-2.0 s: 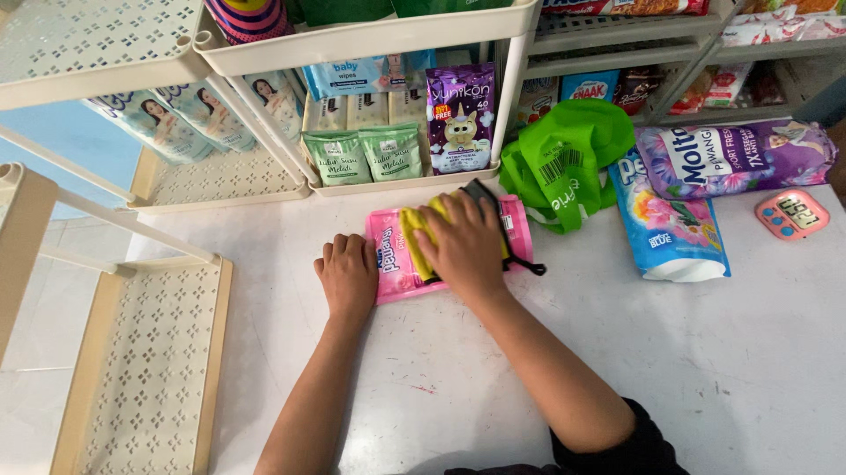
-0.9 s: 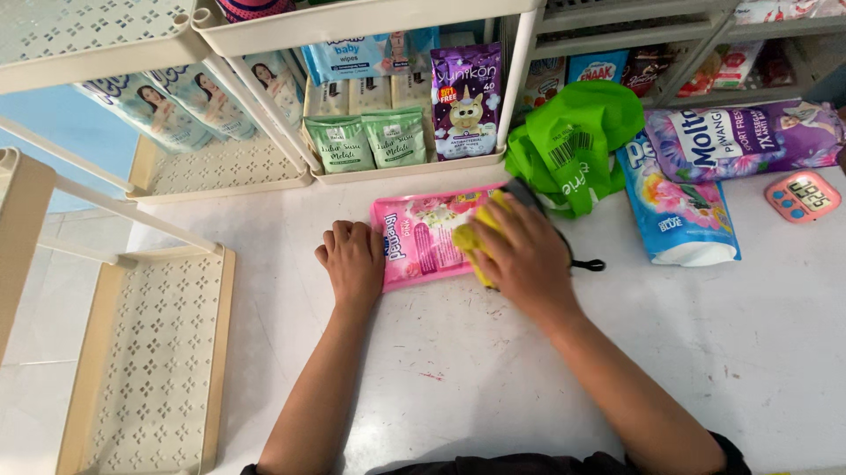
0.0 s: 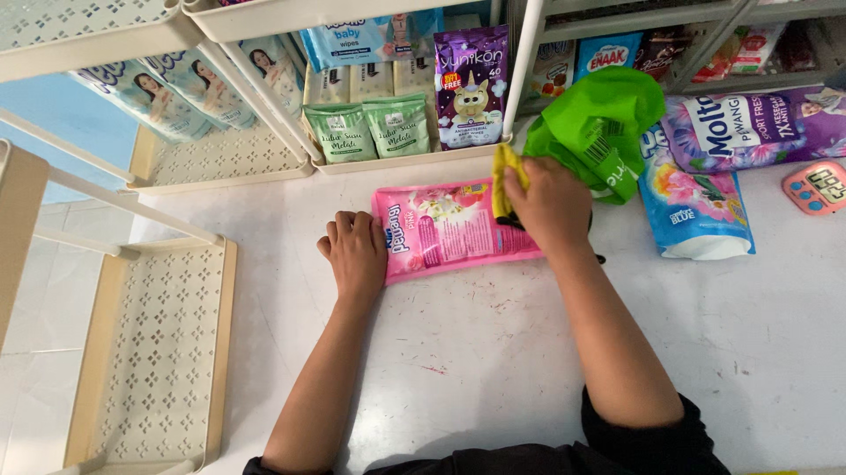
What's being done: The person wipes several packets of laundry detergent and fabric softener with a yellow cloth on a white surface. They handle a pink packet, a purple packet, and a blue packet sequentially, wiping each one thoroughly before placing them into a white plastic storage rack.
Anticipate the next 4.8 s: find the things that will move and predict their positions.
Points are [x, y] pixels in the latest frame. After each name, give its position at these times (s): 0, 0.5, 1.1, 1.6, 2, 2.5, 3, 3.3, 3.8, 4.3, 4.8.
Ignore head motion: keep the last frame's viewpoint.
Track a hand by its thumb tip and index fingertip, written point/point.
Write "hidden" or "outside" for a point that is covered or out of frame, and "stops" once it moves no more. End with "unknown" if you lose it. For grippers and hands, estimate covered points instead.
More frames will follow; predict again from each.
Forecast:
pink Klin Pewangi pouch: [459, 226] [462, 227] [442, 224] [408, 209] [416, 195] [342, 209] [227, 172] [196, 143] [142, 130] [141, 126] [151, 127]
yellow cloth with black trim: [521, 189] [414, 230] [526, 222] stops
left hand: [376, 222]/[373, 226] [377, 231]/[375, 223] [367, 212]/[374, 226] [370, 217]/[345, 210] [452, 252]/[380, 197] [390, 220]/[336, 209] [266, 162]/[191, 182] [231, 126]/[158, 144] [178, 119]/[126, 144] [180, 114]/[114, 154] [245, 153]/[180, 155]
right hand: [504, 170]/[519, 171] [385, 241]/[390, 211] [442, 247]/[442, 186] [420, 207]/[407, 175] [431, 168]/[428, 150] [338, 181]/[312, 145] [349, 231]/[335, 200] [354, 237]/[339, 204] [354, 236]/[339, 204] stops

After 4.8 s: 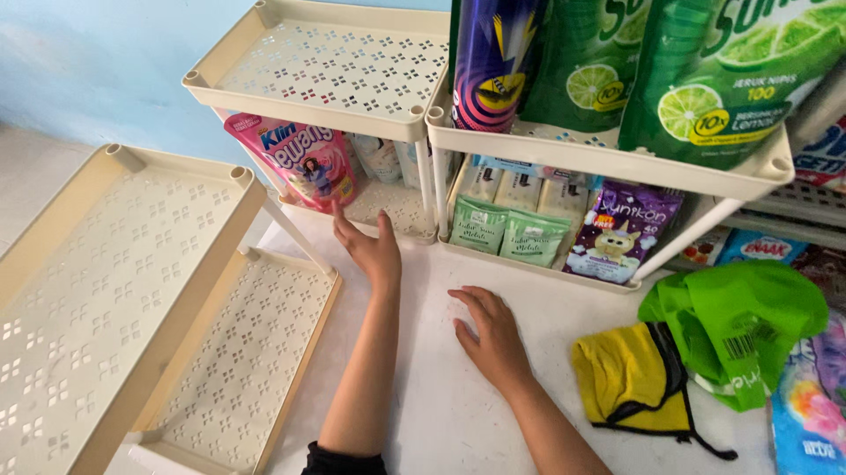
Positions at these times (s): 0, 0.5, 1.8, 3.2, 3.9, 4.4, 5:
purple Molto pouch: [834, 356] [834, 356] outside [627, 323] [508, 323] [506, 320] [535, 355]
yellow cloth with black trim: [632, 379] [632, 379] [632, 379] [632, 379] [642, 382] [698, 400] [604, 361]
left hand: [383, 214]/[333, 200] [467, 287]/[433, 252] [821, 357]/[769, 335] [533, 289]/[533, 296] [440, 303]/[429, 291] [523, 332]/[514, 280] [556, 371]/[540, 316]
right hand: [457, 322]/[453, 294] [494, 333]/[490, 317] outside [788, 400]/[770, 402] [574, 382]/[621, 332] [689, 409]/[684, 355] [576, 354]/[584, 327]

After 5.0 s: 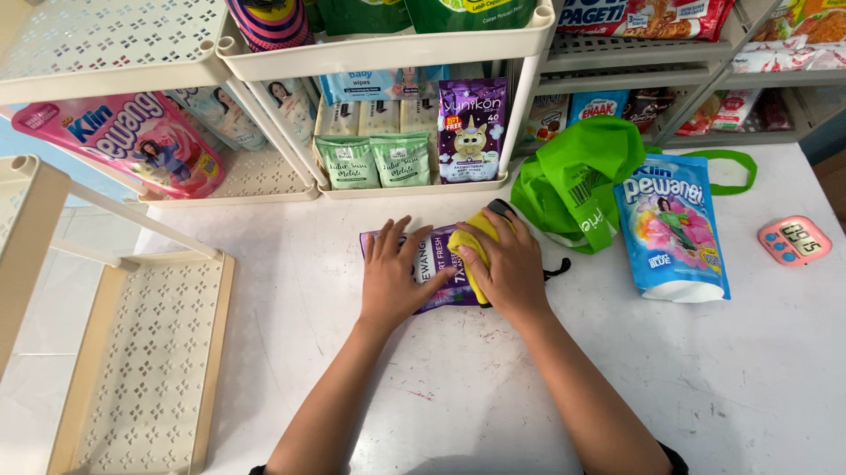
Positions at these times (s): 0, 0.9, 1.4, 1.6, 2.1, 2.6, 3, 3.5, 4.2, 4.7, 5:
purple Molto pouch: [436, 267] [449, 269] [466, 260] stops
yellow cloth with black trim: [486, 248] [457, 273] [458, 270] [507, 248] [484, 250] [478, 250] [476, 243] [523, 230] [532, 230] [501, 240] [472, 242]
left hand: [451, 272]/[425, 229] [370, 239]/[370, 257] [382, 240]/[379, 256] [384, 240]/[379, 257] [382, 240]/[377, 255] [382, 241]/[375, 250] stops
right hand: [460, 249]/[462, 224] [413, 298]/[424, 247] [402, 311]/[423, 247] [456, 248]/[471, 216] [436, 275]/[450, 233] [427, 264]/[442, 224] [423, 247]/[442, 213] [466, 228]/[490, 198] [477, 217]/[504, 198] [450, 244]/[471, 215] [418, 249]/[437, 221]

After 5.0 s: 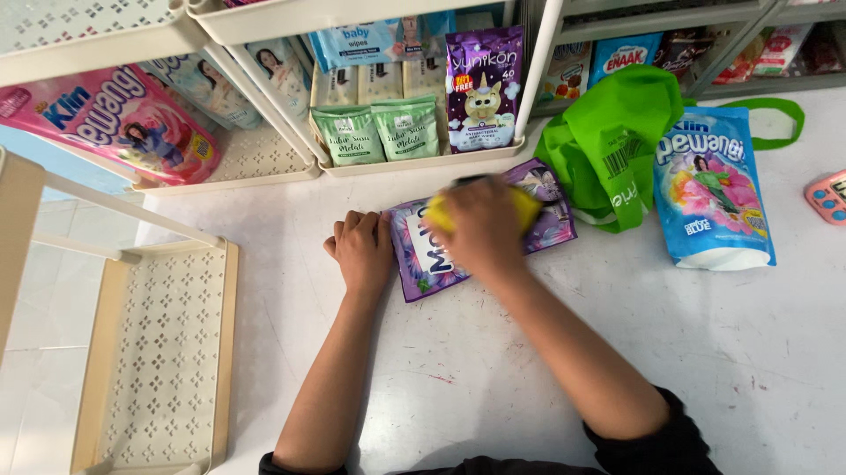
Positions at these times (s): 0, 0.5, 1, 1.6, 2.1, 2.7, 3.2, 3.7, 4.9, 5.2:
purple Molto pouch: [478, 230] [476, 229] [477, 225] [478, 221] [474, 224] [464, 231] [432, 246] [430, 248] [453, 236] [460, 231]
yellow cloth with black trim: [481, 215] [446, 260] [442, 264] [440, 260] [472, 225] [547, 215] [533, 204] [492, 213] [475, 231] [517, 206]
left hand: [385, 217]/[382, 225] [388, 222]/[382, 213] [388, 221]/[387, 219] [386, 219]/[386, 217] [419, 228]/[411, 199] [434, 232]/[423, 199] [465, 242]/[455, 205] [460, 246]/[441, 211] [410, 218]/[411, 200] [394, 211]/[402, 195]
right hand: [423, 225]/[443, 194] [407, 295]/[404, 247] [402, 300]/[400, 251] [404, 295]/[400, 250] [426, 242]/[430, 204] [503, 199]/[522, 169] [517, 196]/[523, 162] [455, 219]/[463, 184] [419, 259]/[434, 211] [466, 212]/[479, 183]

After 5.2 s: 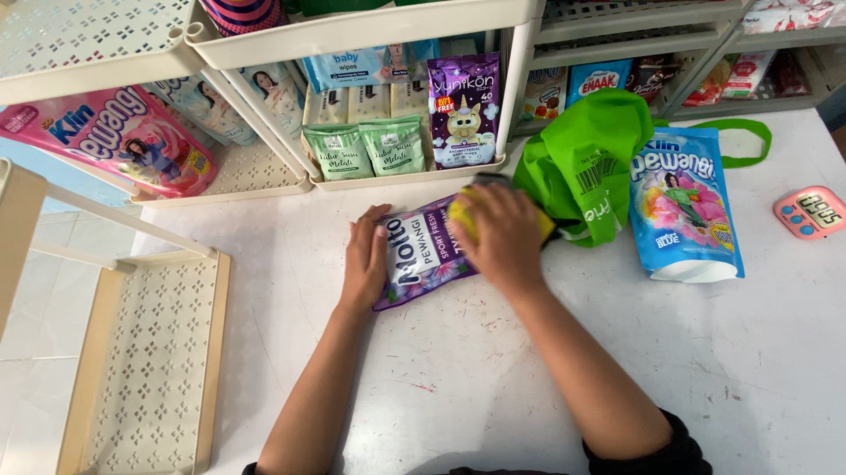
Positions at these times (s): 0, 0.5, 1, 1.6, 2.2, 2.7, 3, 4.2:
purple Molto pouch: [446, 243] [455, 240] [453, 241] [453, 244] [452, 237] [447, 235] [446, 236] [434, 219]
yellow cloth with black trim: [500, 219] [470, 236] [436, 260] [424, 236] [410, 259] [443, 268] [453, 242] [522, 227]
left hand: [380, 225]/[389, 208] [381, 229]/[388, 212] [376, 232]/[363, 209] [358, 232]/[340, 210] [359, 230]/[342, 209] [360, 227]/[348, 201] [403, 240]/[397, 206] [382, 229]/[368, 203]
right hand: [450, 225]/[463, 197] [414, 257]/[428, 219] [391, 295]/[394, 247] [370, 248]/[391, 218] [373, 277]/[368, 229] [410, 299]/[399, 247] [407, 261]/[413, 220] [510, 213]/[516, 192]

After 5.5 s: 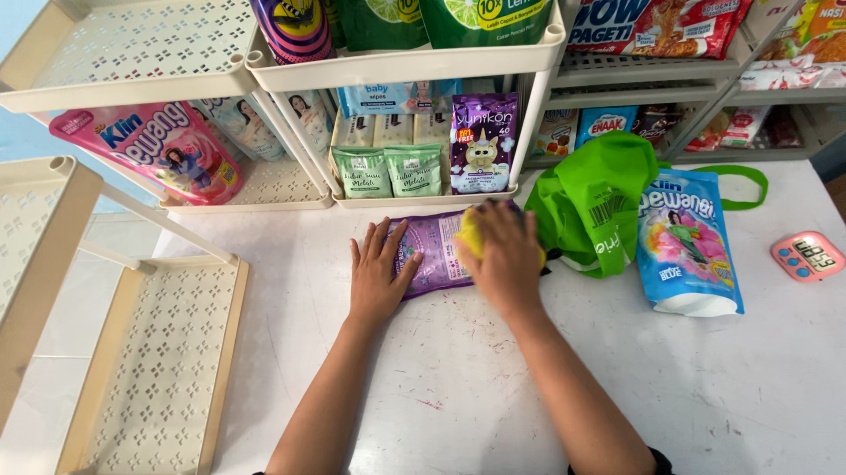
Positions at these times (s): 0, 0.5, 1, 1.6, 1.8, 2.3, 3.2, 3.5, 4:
yellow cloth with black trim: [500, 237] [504, 239] [498, 244] [505, 243] [510, 237] [504, 257] [432, 292] [418, 264] [432, 290]
left hand: [418, 256]/[402, 224] [372, 244]/[365, 249] [374, 244]/[369, 249] stops
right hand: [455, 243]/[475, 208] [462, 237]/[483, 206] [455, 242]/[470, 210] [459, 247]/[476, 217] [469, 229]/[491, 207] [468, 253]/[484, 229] [397, 317]/[385, 263] [383, 263]/[379, 215] [395, 302]/[385, 253]

